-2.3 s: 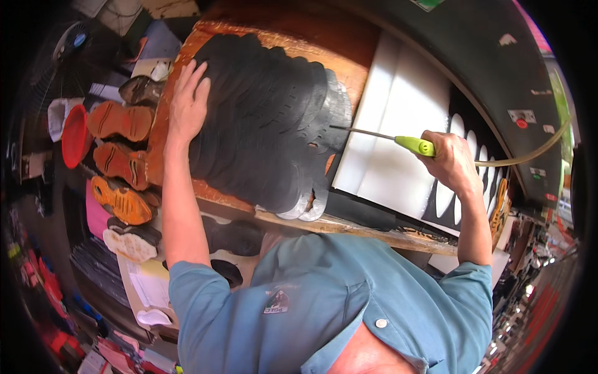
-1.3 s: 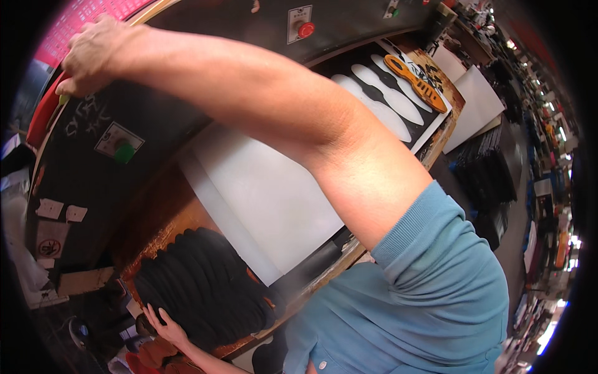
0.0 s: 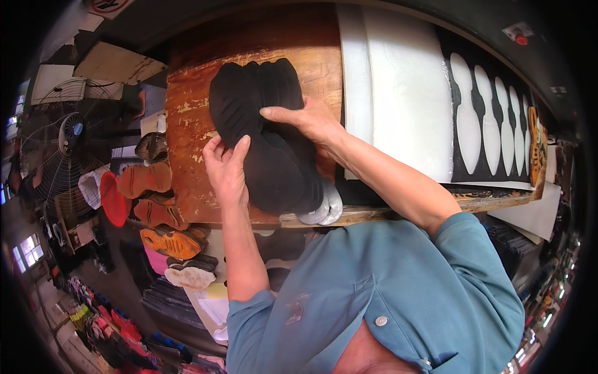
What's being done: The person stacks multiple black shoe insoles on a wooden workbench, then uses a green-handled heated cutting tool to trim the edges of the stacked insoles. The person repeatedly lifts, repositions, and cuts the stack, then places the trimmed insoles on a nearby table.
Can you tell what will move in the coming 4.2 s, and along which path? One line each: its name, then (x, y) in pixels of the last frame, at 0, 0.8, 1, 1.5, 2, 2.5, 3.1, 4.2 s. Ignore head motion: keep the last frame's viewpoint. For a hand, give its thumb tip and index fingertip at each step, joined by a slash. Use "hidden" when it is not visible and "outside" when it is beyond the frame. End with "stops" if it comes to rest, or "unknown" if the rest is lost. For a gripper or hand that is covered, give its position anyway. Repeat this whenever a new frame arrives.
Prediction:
stack of black insoles: (269, 138) (257, 136) (238, 124) (248, 128) (236, 152) (240, 167) (258, 140) (262, 169)
left hand: (246, 136)/(222, 132) (251, 132)/(224, 105) (248, 143)/(188, 96) (261, 153)/(219, 100) (270, 156)/(227, 104) (282, 160)/(253, 106) (251, 198)/(207, 165) (252, 206)/(199, 175)
right hand: (264, 113)/(268, 109) (253, 120)/(251, 108) (252, 132)/(243, 106) (301, 82)/(303, 64) (253, 118)/(270, 75) (300, 142)/(264, 102) (312, 139)/(291, 70) (318, 151)/(269, 114)

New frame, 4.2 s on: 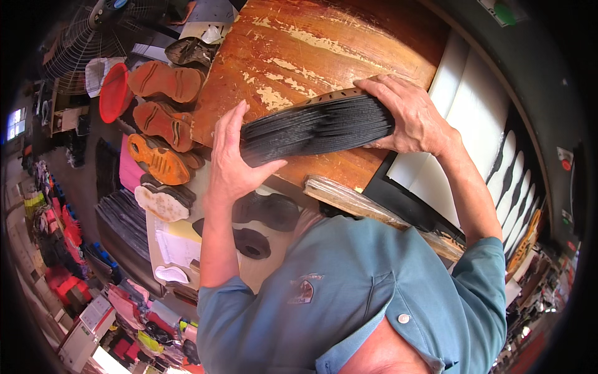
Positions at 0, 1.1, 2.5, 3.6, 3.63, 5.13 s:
stack of black insoles: (316, 126) (319, 123) (334, 109) (337, 121) (337, 122) (404, 110)
left hand: (278, 159)/(244, 97) (275, 131)/(278, 122) (343, 137)/(331, 73) (320, 152)/(308, 102) (320, 151)/(308, 102) (363, 97)/(356, 24)
right hand: (373, 140)/(356, 79) (375, 129)/(359, 69) (383, 136)/(397, 55) (375, 137)/(377, 82) (374, 137)/(375, 82) (399, 162)/(438, 132)

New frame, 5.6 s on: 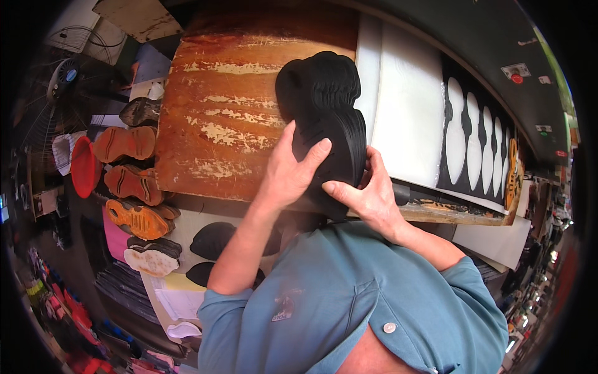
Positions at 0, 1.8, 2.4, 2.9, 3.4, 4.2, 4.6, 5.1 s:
stack of black insoles: (322, 123) (306, 125) (295, 132) (288, 132) (287, 129) (280, 129) stops
green-handled tool with metal nozzle and hose: hidden hidden (435, 97) (394, 164) (395, 147) (397, 119) (385, 152) (401, 137)
left hand: (327, 142)/(300, 122) (290, 155)/(257, 115) (295, 139)/(259, 103) (244, 131)/(235, 107) (235, 133)/(223, 108) (234, 124)/(219, 99) (238, 127)/(224, 100) (249, 130)/(227, 100)

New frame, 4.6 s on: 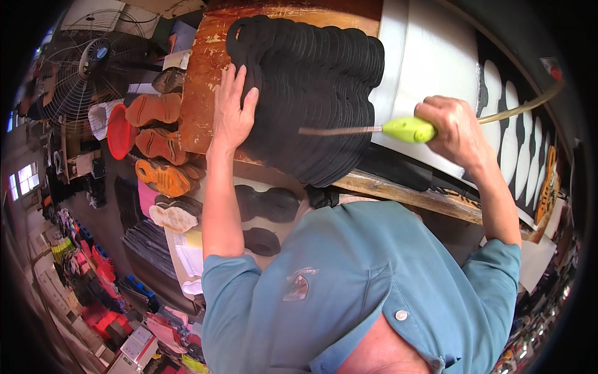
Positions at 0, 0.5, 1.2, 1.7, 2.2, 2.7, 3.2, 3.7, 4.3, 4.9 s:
stack of black insoles: (304, 95) (303, 96) (304, 101) (301, 98) (295, 97) (289, 95) (284, 94) (280, 92) stops
green-handled tool with metal nozzle and hose: (407, 129) (426, 115) (444, 166) (446, 105) (454, 123) (463, 139) (459, 148) (456, 135) (375, 92) (345, 43)
left hand: (259, 94)/(246, 68) (269, 97)/(248, 68) (273, 100)/(251, 68) (285, 104)/(261, 69) (283, 102)/(257, 68) (273, 101)/(249, 68) (261, 98)/(238, 67) (251, 94)/(224, 67) (208, 80)/(199, 65) (200, 81)/(198, 65)
right hand: (422, 118)/(422, 113) (437, 116)/(439, 112) (453, 150)/(456, 147) (458, 117)/(457, 110) (464, 124)/(466, 120) (476, 132)/(477, 128) (475, 136)/(476, 136) (469, 134)/(471, 131) (393, 81)/(389, 75) (364, 55)/(357, 45)

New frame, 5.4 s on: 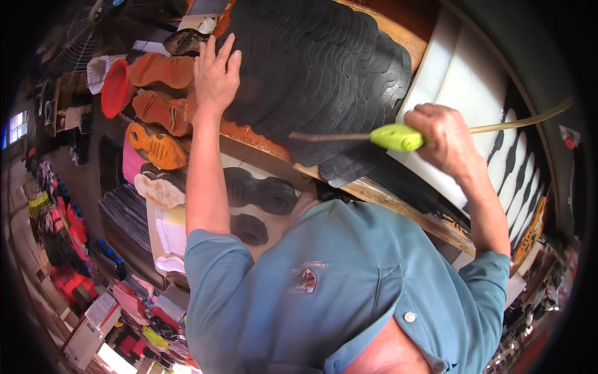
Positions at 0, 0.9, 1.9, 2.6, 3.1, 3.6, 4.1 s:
green-handled tool with metal nozzle and hose: (396, 137) (471, 159) (384, 72) (448, 69) (359, 101) (392, 99) (455, 164)
left hand: (238, 54)/(234, 35) (242, 56)/(232, 35) (243, 54)/(246, 37) (245, 57)/(246, 38) (235, 54)/(237, 35) (240, 54)/(242, 35) (242, 55)/(242, 35)
right hand: (417, 126)/(415, 121) (478, 164)/(480, 161) (404, 82)/(404, 72) (446, 78)/(453, 79) (386, 99)/(380, 90) (410, 100)/(408, 93) (468, 160)/(466, 153)

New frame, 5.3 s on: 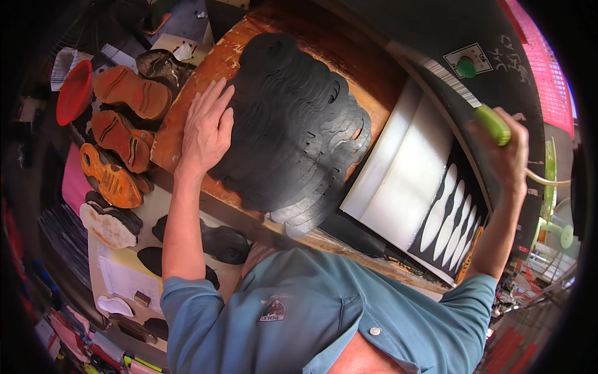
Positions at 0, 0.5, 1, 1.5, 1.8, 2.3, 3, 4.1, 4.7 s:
green-handled tool with metal nozzle and hose: (491, 123) (337, 139) (380, 104) (375, 155) (383, 202) (419, 212) (369, 185) (363, 188) (542, 126)
left hand: (225, 109)/(230, 86) (204, 106)/(214, 75) (224, 107)/(222, 84) (222, 104)/(221, 83) (223, 105)/(223, 85) (221, 105)/(222, 87) (225, 107)/(226, 86) stops
right hand: (469, 122)/(477, 116) (334, 149)/(358, 142) (367, 112)/(383, 106) (368, 165)/(384, 158) (390, 203)/(398, 197) (429, 209)/(435, 206) (381, 184)/(385, 182) (383, 186)/(382, 180) (518, 120)/(521, 100)

